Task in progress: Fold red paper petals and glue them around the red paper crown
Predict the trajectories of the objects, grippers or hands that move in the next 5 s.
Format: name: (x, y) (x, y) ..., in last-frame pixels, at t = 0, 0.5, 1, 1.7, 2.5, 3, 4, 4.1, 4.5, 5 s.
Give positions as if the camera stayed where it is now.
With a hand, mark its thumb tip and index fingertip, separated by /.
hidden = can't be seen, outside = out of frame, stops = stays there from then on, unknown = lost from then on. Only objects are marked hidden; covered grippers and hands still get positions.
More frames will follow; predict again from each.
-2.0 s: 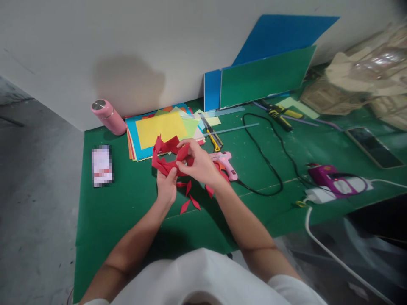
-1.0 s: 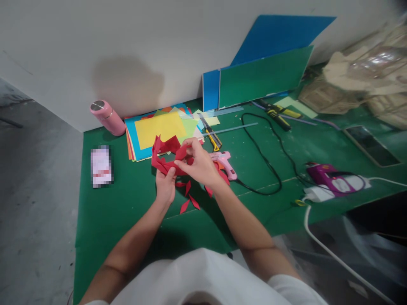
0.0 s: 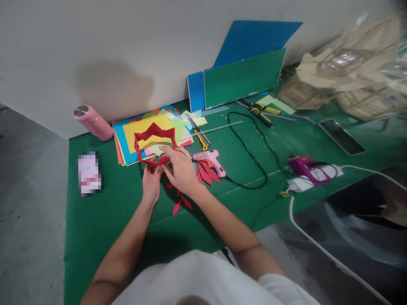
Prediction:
pink hot glue gun: (211, 158) (211, 158) (214, 155) (222, 147) (222, 146) (221, 148) (219, 155) (219, 154) (214, 159) (210, 162)
small red paper petal: (180, 188) (180, 188) (180, 188) (180, 188) (180, 188) (180, 188) (175, 189) (176, 188) (181, 173) (180, 170)
left hand: (161, 164)/(155, 159) (150, 162)/(145, 162) (160, 177)/(153, 173) (151, 194)/(149, 194) (161, 180)/(160, 183) (156, 183)/(153, 190) (180, 192)/(179, 187) (176, 190)/(177, 192) (181, 168)/(176, 165) (177, 165)/(176, 163)
right hand: (165, 163)/(155, 148) (212, 163)/(218, 157) (219, 163)/(220, 153) (221, 157)/(222, 151) (222, 156)/(222, 151) (221, 156)/(222, 153) (206, 167)/(214, 158) (206, 166)/(215, 159) (204, 171)/(211, 163) (204, 172)/(207, 164)

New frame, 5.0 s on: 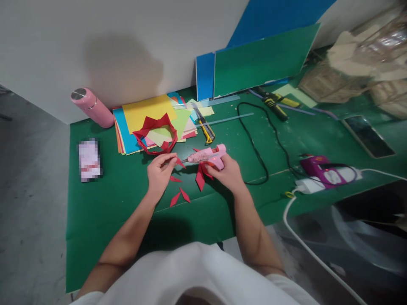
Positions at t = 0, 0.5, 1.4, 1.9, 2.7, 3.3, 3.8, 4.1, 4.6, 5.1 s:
pink hot glue gun: (212, 156) (212, 156) (213, 156) (217, 155) (207, 144) (221, 140) (211, 143) (210, 143) (206, 145) (196, 141)
long translucent glue stick: (225, 119) (225, 119) (225, 119) (225, 119) (225, 119) (225, 119) (225, 119) (225, 119) (231, 120) (279, 145)
small red paper petal: (179, 162) (179, 161) (180, 162) (179, 162) (193, 165) (188, 165) (185, 166) stops
left hand: (177, 157)/(176, 155) (177, 157)/(175, 154) (179, 158)/(176, 154) (177, 158)/(175, 154) (205, 166)/(203, 162) (189, 163)/(190, 168) (212, 168)/(210, 162) (213, 166)/(214, 165) (209, 167)/(209, 163) (199, 157)/(201, 160)
right hand: (205, 166)/(209, 158) (210, 165)/(210, 159) (209, 166)/(210, 161) (207, 166)/(213, 160) (209, 155)/(209, 154) (221, 150)/(221, 149) (213, 158)/(209, 151) (215, 131)/(208, 122) (202, 122)/(197, 125) (242, 142)/(236, 138)

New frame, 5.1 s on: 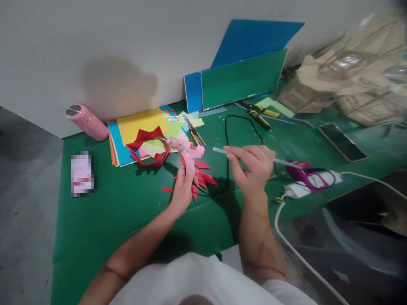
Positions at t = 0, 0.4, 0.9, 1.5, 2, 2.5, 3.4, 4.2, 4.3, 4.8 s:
pink hot glue gun: (188, 152) (187, 154) (196, 158) (195, 158) (199, 162) (195, 157) (213, 164) (202, 169) (202, 170) (199, 172)
long translucent glue stick: (256, 158) (261, 162) (276, 166) (264, 176) (269, 178) (265, 178) (263, 185) (258, 163) (259, 164) (251, 164)
small red paper petal: (176, 176) (176, 176) (176, 176) (176, 176) (176, 176) (176, 176) hidden (173, 171) (173, 171) (169, 171)
left hand: (191, 167)/(193, 170) (193, 170)/(191, 172) (200, 176)/(200, 179) (199, 176)/(198, 177) (203, 179)/(201, 182) (198, 176)/(199, 177) (198, 182)/(200, 181) (171, 172)/(169, 169) (170, 171)/(167, 170) (165, 169)/(167, 168)
right hand: (229, 153)/(223, 149) (222, 159)/(215, 153) (222, 163)/(219, 163) (225, 165)/(224, 164) (227, 166)/(224, 170) (227, 163)/(223, 163) (205, 171)/(198, 169) (198, 175)/(208, 187) (197, 176)/(208, 188) (195, 177)/(207, 190)

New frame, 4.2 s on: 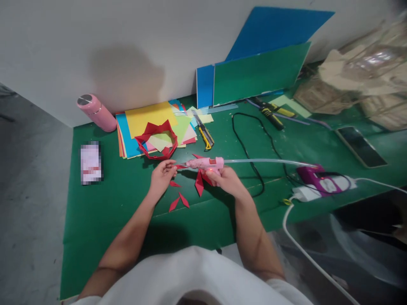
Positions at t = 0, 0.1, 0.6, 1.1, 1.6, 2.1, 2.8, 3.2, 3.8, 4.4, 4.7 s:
pink hot glue gun: (210, 165) (209, 166) (205, 168) (205, 168) (206, 167) (206, 167) (211, 163) (217, 161) (214, 159) (199, 160) (199, 160)
long translucent glue stick: (272, 161) (273, 162) (264, 162) (262, 161) (262, 162) (262, 161) (268, 160) (260, 154) stops
small red paper petal: (179, 166) (179, 166) (175, 166) (174, 165) (174, 165) (173, 165) (172, 164) (173, 166) (175, 167) (181, 174) (181, 153)
left hand: (177, 166)/(175, 164) (177, 166)/(173, 165) (171, 164)/(174, 162) (170, 163)/(173, 161) (170, 162)/(173, 162) (169, 161)/(171, 161) (167, 160)/(169, 160) (168, 161)/(170, 161) (171, 162)/(171, 161) (180, 170)/(169, 166) (172, 162)/(172, 164)
right hand: (205, 171)/(214, 184) (204, 172)/(213, 184) (201, 172)/(212, 187) (202, 172)/(213, 187) (203, 172)/(213, 188) (204, 172)/(213, 187) (207, 170)/(212, 175) (218, 162)/(226, 160) (216, 158)/(228, 155) (179, 169)/(175, 168) (182, 150)/(178, 153)

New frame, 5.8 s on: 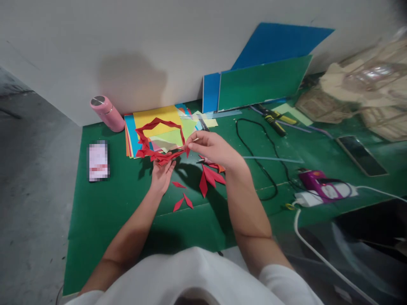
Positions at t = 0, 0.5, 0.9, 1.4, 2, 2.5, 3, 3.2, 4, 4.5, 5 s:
red paper crown: (161, 141) (178, 146) (179, 148) (179, 148) (178, 148) (179, 148) (179, 148) (178, 148) (178, 148) stops
small red paper petal: (188, 150) (188, 152) (183, 142) (179, 155) (177, 157) stops
right hand: (187, 145)/(188, 147) (188, 145)/(192, 147) (187, 139)/(187, 139) (183, 149)/(181, 151) (181, 152)/(180, 153) (181, 153)/(180, 154) (181, 153)/(181, 155) (181, 154)/(180, 155) (181, 156)/(178, 157) (180, 162)/(175, 146) (179, 161)/(173, 146)

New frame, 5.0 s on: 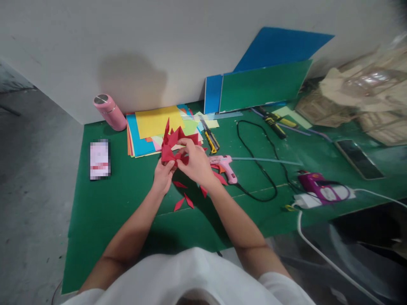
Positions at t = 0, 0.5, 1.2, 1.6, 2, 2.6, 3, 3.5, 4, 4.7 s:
pink hot glue gun: (223, 163) (223, 163) (222, 163) (223, 162) (224, 159) (231, 157) (223, 164) (220, 165) stops
large red paper petal: (204, 191) (204, 191) (204, 191) (204, 191) (204, 191) (196, 173) (187, 167) stops
left hand: (175, 159)/(170, 154) (174, 159)/(170, 155) (166, 155)/(161, 152) (161, 155)/(156, 153) (207, 189)/(208, 183) (183, 174)/(189, 174) (179, 168)/(183, 170) (185, 171)/(183, 167) (185, 168)/(182, 163) (186, 168)/(183, 164)
right hand: (181, 160)/(175, 145) (182, 160)/(173, 142) (231, 159)/(235, 160) (220, 168)/(227, 167) (226, 164)/(228, 163) (222, 167)/(225, 167) (212, 173)/(223, 174) (212, 172)/(218, 172) stops

